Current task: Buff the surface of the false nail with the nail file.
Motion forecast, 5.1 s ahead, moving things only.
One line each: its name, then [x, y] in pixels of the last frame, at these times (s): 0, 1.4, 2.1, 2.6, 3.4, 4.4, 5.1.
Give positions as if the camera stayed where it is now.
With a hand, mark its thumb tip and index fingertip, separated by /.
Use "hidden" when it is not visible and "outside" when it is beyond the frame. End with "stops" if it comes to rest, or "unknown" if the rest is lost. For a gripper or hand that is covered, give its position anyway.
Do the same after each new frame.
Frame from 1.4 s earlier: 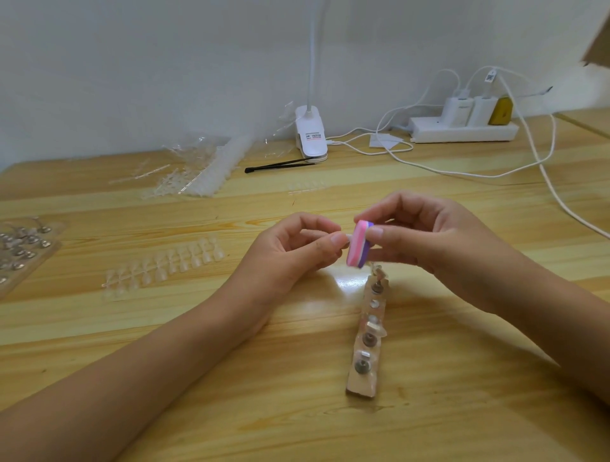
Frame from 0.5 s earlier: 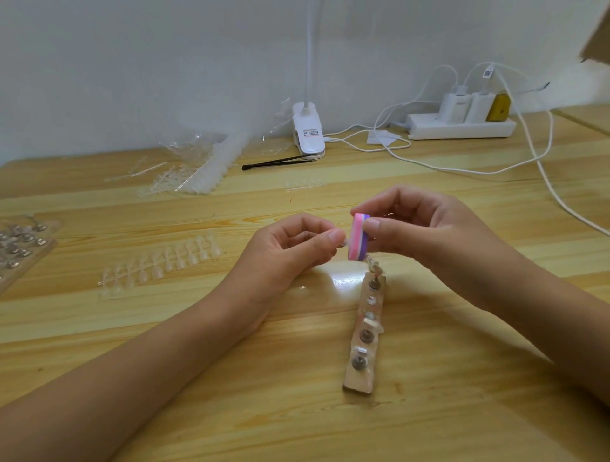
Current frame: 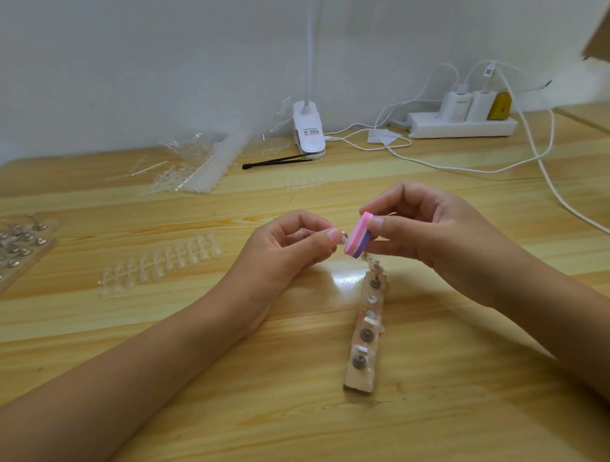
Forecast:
pink and purple nail buffer: [358, 235] [348, 230] [345, 232] [358, 227] [356, 243] [354, 256] [348, 270]
false nail on metal stand: [343, 236] [333, 232] [336, 223] hidden hidden [345, 232] [337, 222]
left hand: [345, 236]/[340, 238] [336, 222]/[328, 227] [333, 220]/[328, 227] [347, 233]/[338, 222] [343, 237]/[321, 235] [343, 226]/[339, 227] [326, 221]/[334, 212]
right hand: [370, 229]/[362, 219] [362, 225]/[354, 212] [362, 227]/[359, 210] [372, 217]/[359, 199] [364, 230]/[356, 215] [360, 247]/[343, 224] [357, 257]/[320, 214]

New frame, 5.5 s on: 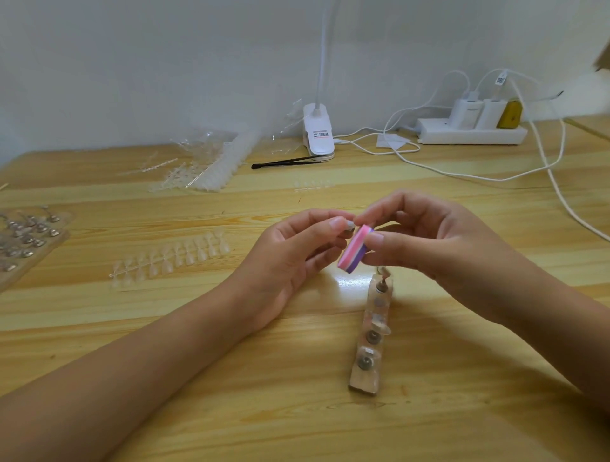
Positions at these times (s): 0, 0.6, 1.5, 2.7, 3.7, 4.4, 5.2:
pink and purple nail buffer: [355, 249] [363, 243] [370, 257] [397, 211] [375, 231] [358, 243] [377, 212]
false nail on metal stand: [349, 227] [354, 230] [342, 222] [381, 293] stops
false nail on metal stand: [375, 333] [375, 333] [375, 333] [375, 333] [356, 229] [348, 233] [346, 230]
left hand: [344, 222]/[358, 218] [349, 233]/[348, 225] [336, 215]/[329, 210] [356, 302]/[376, 295] [351, 236]/[360, 233] [346, 233]/[344, 234] [349, 227]/[344, 227]
right hand: [367, 243]/[358, 229] [378, 235]/[364, 220] [385, 246]/[361, 233] [415, 200]/[388, 191] [390, 218]/[369, 206] [374, 240]/[363, 219] [395, 205]/[375, 189]

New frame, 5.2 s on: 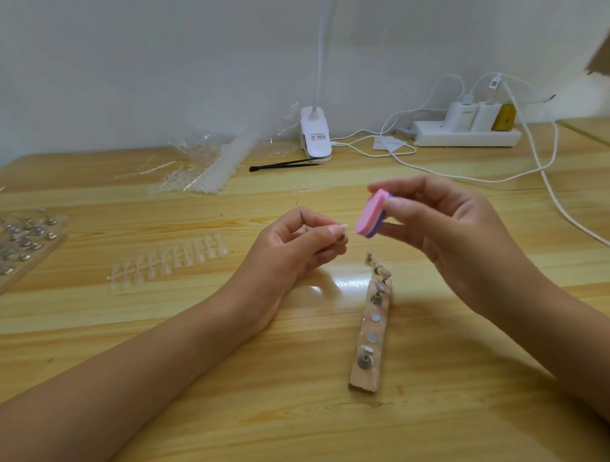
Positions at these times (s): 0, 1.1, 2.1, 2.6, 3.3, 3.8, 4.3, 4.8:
pink and purple nail buffer: [373, 213] [358, 229] [352, 230] [340, 247] [352, 231] [354, 227] [381, 196] [400, 189]
false nail on metal stand: [342, 231] [337, 235] [337, 232] [336, 229] [333, 235] [334, 236] [340, 237] [364, 297]
left hand: [345, 229]/[341, 229] [338, 226]/[334, 230] [337, 225]/[333, 229] [337, 223]/[334, 229] [337, 223]/[331, 228] [335, 223]/[329, 229] [341, 226]/[335, 230] [380, 279]/[368, 289]
right hand: [390, 206]/[371, 191] [368, 227]/[364, 215] [361, 229]/[358, 215] [351, 244]/[350, 231] [358, 232]/[360, 215] [363, 225]/[363, 208] [399, 191]/[398, 180] [419, 180]/[416, 174]

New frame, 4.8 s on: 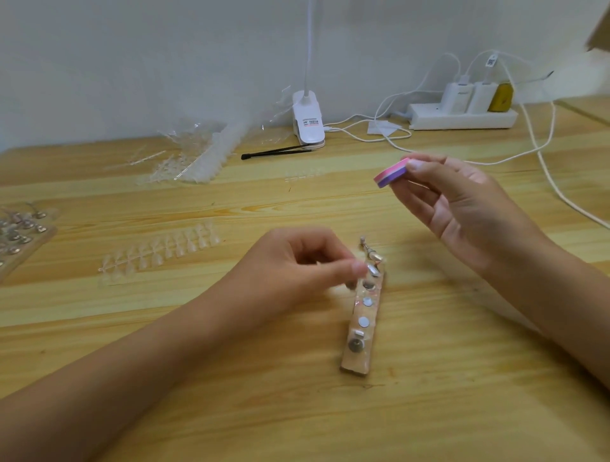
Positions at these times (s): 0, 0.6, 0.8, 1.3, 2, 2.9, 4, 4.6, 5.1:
pink and purple nail buffer: [392, 172] [380, 187] [379, 191] [372, 201] [375, 197] [367, 206] [339, 238] [356, 206] [347, 216]
false nail on metal stand: [354, 281] [378, 285] [374, 290] [370, 290] stops
false nail on metal stand: [356, 342] [356, 342] [356, 342] [356, 342] [358, 341] [341, 228] [335, 227] [335, 225] hidden
left hand: [370, 263]/[359, 274] [372, 274]/[368, 282] [362, 282]/[374, 286] [372, 296]/[364, 294] [355, 346]/[362, 336] [344, 206]/[352, 227] [330, 219]/[344, 222] [327, 215]/[338, 214] [328, 217]/[340, 207]
right hand: [410, 163]/[408, 157] [399, 175]/[388, 168] [398, 178]/[387, 172] [385, 188]/[378, 182] [393, 185]/[382, 179] [384, 193]/[367, 175] [353, 228]/[342, 216] [370, 201]/[362, 184] [360, 216]/[352, 195]

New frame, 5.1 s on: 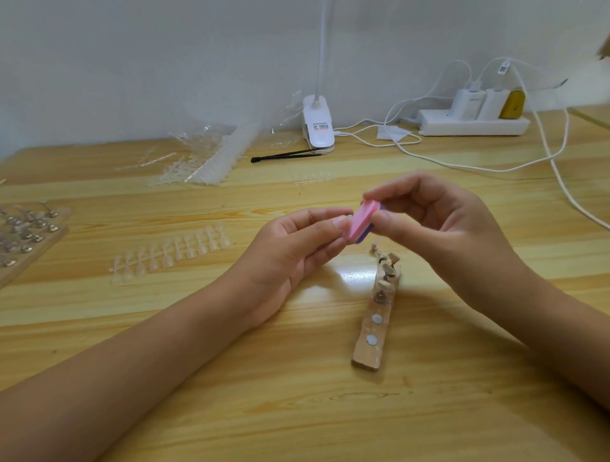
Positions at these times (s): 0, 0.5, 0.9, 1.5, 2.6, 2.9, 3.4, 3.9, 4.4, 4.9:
pink and purple nail buffer: [362, 221] [360, 222] [351, 233] [359, 241] [374, 224] [377, 232] [374, 226] [366, 219] [355, 237] [373, 202]
false nail on metal stand: hidden hidden hidden [346, 217] hidden hidden [357, 231] hidden hidden hidden
left hand: [343, 222]/[354, 212] [343, 222]/[342, 214] [347, 222]/[343, 213] [348, 221]/[357, 208] [356, 236]/[369, 229] [359, 235]/[371, 230] [350, 229]/[361, 223] [345, 221]/[356, 223] [343, 220]/[352, 223] [341, 217]/[349, 217]
right hand: [377, 221]/[367, 200] [371, 221]/[364, 203] [367, 224]/[358, 208] [371, 230]/[360, 218] [391, 218]/[380, 199] [391, 225]/[378, 209] [393, 220]/[382, 202] [381, 216]/[374, 201] [369, 229]/[366, 212] [387, 204]/[385, 183]

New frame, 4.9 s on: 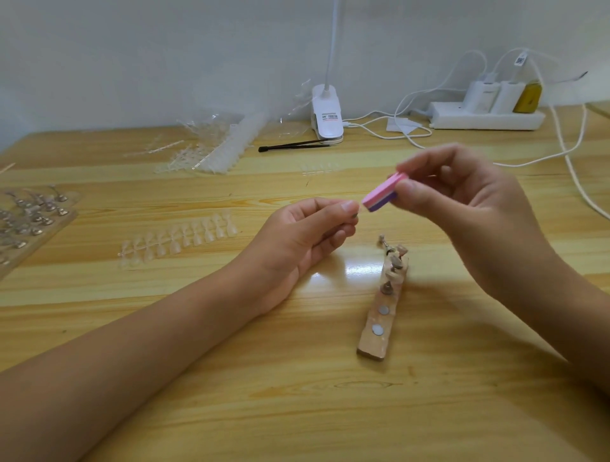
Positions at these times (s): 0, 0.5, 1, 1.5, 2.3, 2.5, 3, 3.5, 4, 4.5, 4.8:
pink and purple nail buffer: [384, 191] [367, 228] [387, 193] [402, 182] [402, 186] [419, 179] [410, 174] [406, 171] [414, 165] [407, 167] [405, 168]
false nail on metal stand: [381, 241] [381, 241] [381, 241] [381, 241] [381, 241] [381, 241] [380, 227] [370, 237] [376, 223] [370, 217] [367, 219]
left hand: [350, 206]/[358, 208] [352, 208]/[359, 208] [361, 219]/[365, 217] [389, 284]/[381, 287] [381, 254]/[356, 270] [372, 245]/[370, 240] [375, 242]/[380, 237] [373, 228]/[376, 219] [367, 217]/[366, 216] [381, 211]/[378, 201] [371, 215]/[386, 217]
right hand: [399, 194]/[397, 173] [382, 227]/[375, 211] [408, 191]/[403, 173] [426, 174]/[417, 162] [422, 178]/[409, 169] [433, 172]/[419, 169] [427, 169]/[418, 164] [426, 165]/[410, 156] [446, 158]/[417, 147] [429, 161]/[415, 150] [432, 164]/[415, 152]

